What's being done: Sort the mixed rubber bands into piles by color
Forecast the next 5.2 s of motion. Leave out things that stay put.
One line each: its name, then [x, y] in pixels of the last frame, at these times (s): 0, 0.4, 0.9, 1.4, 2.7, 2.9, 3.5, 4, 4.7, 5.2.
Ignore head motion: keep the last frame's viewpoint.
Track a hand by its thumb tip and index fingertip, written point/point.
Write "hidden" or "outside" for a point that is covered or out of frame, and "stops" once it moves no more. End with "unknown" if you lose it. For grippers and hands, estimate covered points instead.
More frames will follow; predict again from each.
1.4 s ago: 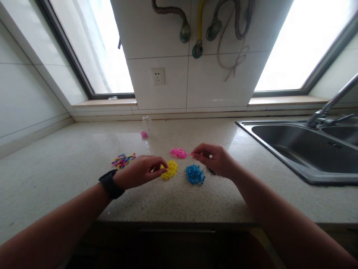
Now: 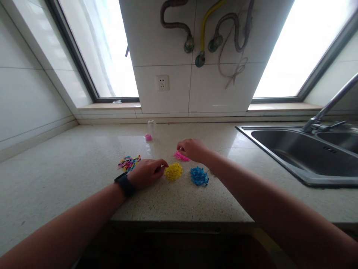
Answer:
pinkish-red rubber band: hidden hidden hidden hidden hidden hidden hidden hidden [152, 149] [180, 159]
yellow rubber band: hidden hidden hidden hidden hidden hidden hidden [128, 156] [151, 149] [178, 159]
left hand: [163, 169]/[167, 168] [163, 169]/[167, 168] [163, 172]/[167, 171] [155, 164]/[159, 164] [125, 158]/[125, 159] [125, 159]/[125, 158] [124, 158]/[123, 159] [127, 153]/[126, 155] [149, 148]/[146, 150] [176, 159]/[171, 160]
right hand: [180, 151]/[179, 151] [187, 149]/[186, 148] [225, 148]/[224, 149] [226, 146]/[224, 148] [225, 146]/[225, 148] [225, 146]/[225, 148] [225, 146]/[225, 148] [225, 146]/[225, 148] [223, 145]/[222, 146] [192, 162]/[189, 158]

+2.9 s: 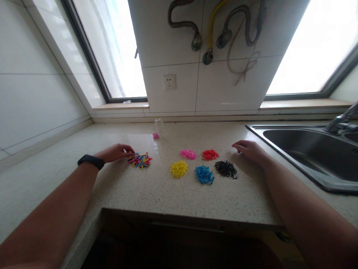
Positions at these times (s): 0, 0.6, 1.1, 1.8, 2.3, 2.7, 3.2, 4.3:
pinkish-red rubber band: hidden hidden hidden [158, 147] [185, 156] [187, 160] [186, 159] [182, 151]
yellow rubber band: hidden hidden [136, 153] [157, 146] [183, 157] [190, 161] [192, 160] [202, 152]
left hand: [134, 155]/[134, 155] [133, 154]/[132, 155] [136, 150]/[134, 151] [156, 146]/[153, 147] [181, 157]/[177, 158] [186, 161]/[181, 162] [184, 160]/[180, 160] [183, 152]/[181, 152]
right hand: [233, 145]/[233, 147] [232, 145]/[233, 147] [233, 145]/[233, 147] [231, 144]/[230, 145] [197, 160]/[195, 156] [193, 162]/[192, 161] [195, 163]/[197, 163] [202, 154]/[203, 155]

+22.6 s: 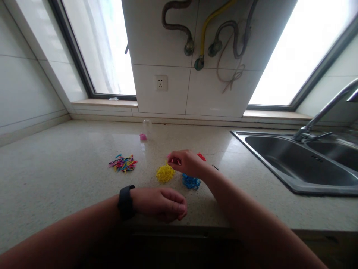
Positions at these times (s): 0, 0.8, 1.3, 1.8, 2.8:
left hand: [188, 214]/[179, 221] [179, 259]/[176, 232] [188, 248]/[171, 241] [162, 182]/[148, 185] [118, 158]/[115, 158]
right hand: [170, 165]/[169, 164] [171, 170]/[171, 169] [183, 161]/[182, 161] [206, 145]/[205, 145] [207, 146]/[207, 147]

